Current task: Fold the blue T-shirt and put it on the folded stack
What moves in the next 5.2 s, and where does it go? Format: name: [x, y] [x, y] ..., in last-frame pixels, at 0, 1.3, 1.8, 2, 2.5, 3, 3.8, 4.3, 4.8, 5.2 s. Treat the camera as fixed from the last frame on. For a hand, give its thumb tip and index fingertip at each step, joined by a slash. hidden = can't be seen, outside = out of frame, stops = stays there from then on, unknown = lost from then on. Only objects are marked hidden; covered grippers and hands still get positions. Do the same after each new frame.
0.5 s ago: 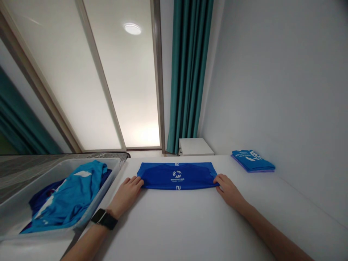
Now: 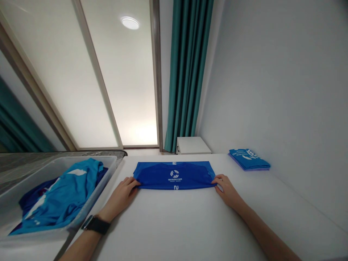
royal blue T-shirt with white logo: [175, 175] [179, 194] [178, 194] [177, 194] [182, 192] [177, 195] stops
left hand: [137, 187]/[141, 187] [131, 216]/[136, 216] [131, 216]/[136, 210] [132, 201]/[137, 197] [130, 186]/[131, 191] [131, 190]/[131, 195] [131, 193]/[129, 200] [131, 204]/[128, 208] [127, 209]/[131, 210] [127, 208]/[132, 205]
right hand: [217, 186]/[211, 185] [231, 208]/[224, 205] [235, 210]/[223, 202] [219, 199]/[210, 195] [149, 189]/[142, 192] [136, 189]/[135, 192] [137, 191]/[137, 192] [139, 187]/[138, 187] [139, 186]/[139, 183] [161, 174]/[158, 176]

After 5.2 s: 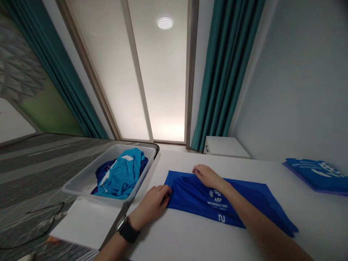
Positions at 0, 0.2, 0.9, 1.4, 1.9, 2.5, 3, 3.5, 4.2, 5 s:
left hand: [166, 197]/[171, 196] [172, 180]/[176, 179] [178, 180]/[177, 181] [177, 178]/[178, 177] [177, 178]/[178, 178] [173, 174]/[175, 174] [184, 192]/[183, 176] [173, 184]/[172, 172] [196, 189]/[200, 180] [198, 175]/[199, 175]
right hand: [196, 172]/[192, 174] [196, 174]/[193, 176] [193, 177]/[193, 177] [193, 174]/[192, 173] [194, 173]/[192, 170] [194, 173]/[195, 173] [194, 173]/[195, 173] [194, 172]/[195, 173] [223, 179]/[220, 179] [235, 182]/[237, 183]

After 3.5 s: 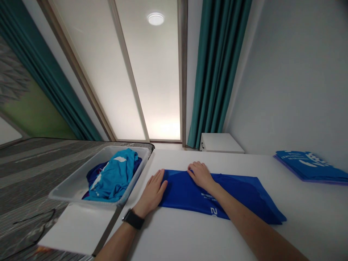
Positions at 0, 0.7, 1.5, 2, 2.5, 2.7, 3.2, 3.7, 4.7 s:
royal blue T-shirt with white logo: [214, 194] [210, 192] [209, 192] [208, 190] stops
left hand: [167, 183]/[166, 171] [189, 186]/[194, 178] [192, 172]/[193, 173] [191, 170]/[192, 170] [195, 173]/[193, 164] [199, 180]/[197, 167] [187, 172]/[187, 168] [181, 169]/[181, 170] [209, 172]/[211, 171]
right hand: [188, 170]/[189, 171] [216, 175]/[213, 175] [228, 177]/[230, 178] [226, 173]/[227, 174] [227, 174]/[225, 170] [228, 174]/[224, 170] [234, 175]/[230, 171] [246, 177]/[240, 176] [270, 195]/[260, 190]

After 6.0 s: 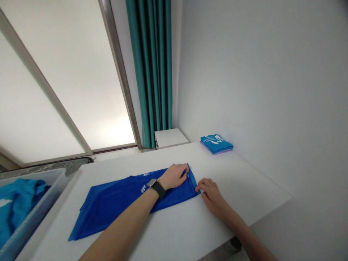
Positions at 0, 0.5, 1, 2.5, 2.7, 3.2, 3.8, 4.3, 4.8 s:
left hand: [186, 175]/[189, 174] [186, 174]/[188, 171] [182, 171]/[185, 169] [163, 168]/[166, 167] [162, 169]/[166, 168] [182, 170]/[181, 169] [186, 171]/[183, 171] [174, 165]/[176, 164] [175, 179]/[177, 168]
right hand: [206, 195]/[196, 193] [196, 190]/[197, 193] [198, 190]/[198, 194] [196, 201]/[186, 191] [194, 201]/[186, 188] [193, 200]/[186, 187] [195, 199]/[186, 188] [197, 193]/[190, 181] [179, 185]/[178, 173]

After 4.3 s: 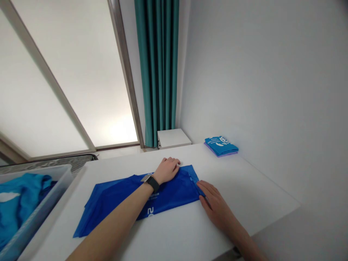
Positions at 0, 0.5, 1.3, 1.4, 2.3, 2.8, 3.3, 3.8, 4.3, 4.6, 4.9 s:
left hand: [179, 166]/[180, 165] [179, 180]/[181, 169] [130, 182]/[131, 176] [123, 182]/[123, 180] [113, 184]/[114, 187] [119, 184]/[120, 183] [123, 186]/[132, 181] [122, 186]/[131, 181] [123, 187]/[130, 180] [144, 201]/[147, 182] [147, 205]/[150, 185]
right hand: [202, 196]/[195, 183] [183, 187]/[182, 174] [177, 180]/[177, 170] [174, 176]/[173, 169] [169, 175]/[166, 168] [166, 174]/[163, 170] [168, 174]/[163, 175] [169, 174]/[161, 174] [166, 175]/[160, 172] [155, 185]/[151, 176] [151, 192]/[150, 178]

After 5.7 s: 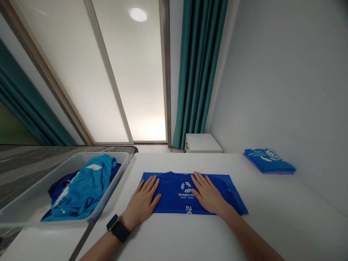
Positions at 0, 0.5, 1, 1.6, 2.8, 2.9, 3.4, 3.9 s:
left hand: [160, 195]/[160, 179] [186, 192]/[184, 177] [172, 183]/[172, 172] [189, 198]/[188, 181] [169, 177]/[172, 173] stops
right hand: [191, 189]/[191, 176] [197, 185]/[197, 173] [204, 180]/[200, 173] [190, 188]/[191, 174] [203, 179]/[198, 173] [203, 178]/[198, 173] [202, 176]/[200, 172] [204, 175]/[200, 172]

